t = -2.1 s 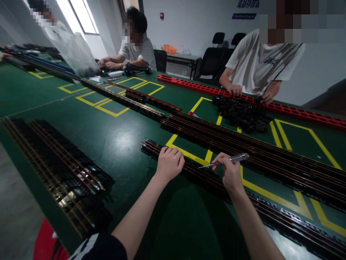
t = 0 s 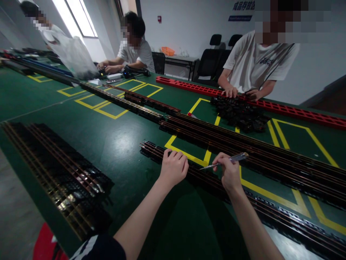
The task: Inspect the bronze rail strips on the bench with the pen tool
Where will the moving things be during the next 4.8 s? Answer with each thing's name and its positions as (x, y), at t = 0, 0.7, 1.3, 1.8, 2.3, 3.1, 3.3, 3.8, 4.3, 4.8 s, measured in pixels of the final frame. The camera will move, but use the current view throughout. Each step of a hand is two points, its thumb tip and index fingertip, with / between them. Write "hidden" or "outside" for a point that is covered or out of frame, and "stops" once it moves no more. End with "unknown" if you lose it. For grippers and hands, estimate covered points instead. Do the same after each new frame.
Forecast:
long black strip with bronze rails: (258, 208) (260, 210) (264, 213) (263, 210) (255, 205) (244, 197) stops
left hand: (186, 160)/(187, 162) (191, 163)/(190, 165) (190, 162)/(189, 165) (188, 160)/(186, 163) (184, 157)/(183, 161) (177, 153)/(178, 157) (177, 153)/(178, 157) (177, 153)/(178, 157) (178, 154)/(178, 158) (186, 158)/(187, 160)

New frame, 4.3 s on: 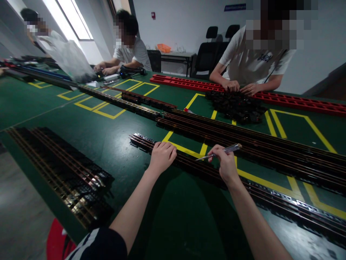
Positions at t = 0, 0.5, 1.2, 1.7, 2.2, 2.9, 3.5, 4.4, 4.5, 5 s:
long black strip with bronze rails: (238, 185) (238, 184) (237, 185) (230, 180) (221, 176) stops
left hand: (174, 148)/(175, 152) (183, 152)/(184, 154) (187, 154)/(186, 155) (182, 151)/(181, 153) (175, 148)/(176, 152) (175, 148)/(176, 152) (175, 148)/(176, 152) (175, 148)/(176, 152) (176, 149)/(177, 152) (188, 155)/(189, 155)

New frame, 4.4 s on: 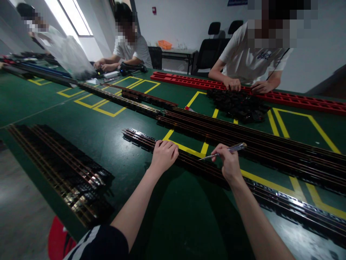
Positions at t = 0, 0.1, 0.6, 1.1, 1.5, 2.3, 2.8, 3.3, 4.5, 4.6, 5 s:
long black strip with bronze rails: (222, 176) (222, 175) (222, 175) (222, 175) (215, 173) (207, 169) stops
left hand: (176, 147)/(177, 150) (177, 148)/(178, 151) (189, 154)/(190, 155) (189, 154)/(189, 154) (185, 151)/(185, 153) (176, 147)/(178, 151) (176, 147)/(178, 151) (176, 147)/(178, 151) (191, 155)/(191, 154) stops

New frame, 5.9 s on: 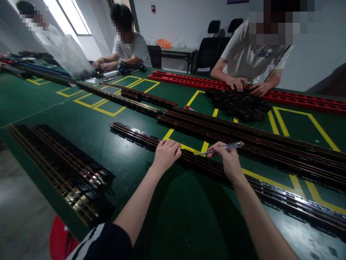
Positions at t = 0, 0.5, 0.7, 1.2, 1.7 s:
pen tool with clear handle: (221, 149) (227, 152) (227, 152) (229, 152) (232, 154)
right hand: (213, 146)/(210, 151) (218, 148)/(216, 154) (219, 149)/(217, 154) (221, 150)/(219, 155) (221, 151)/(219, 156)

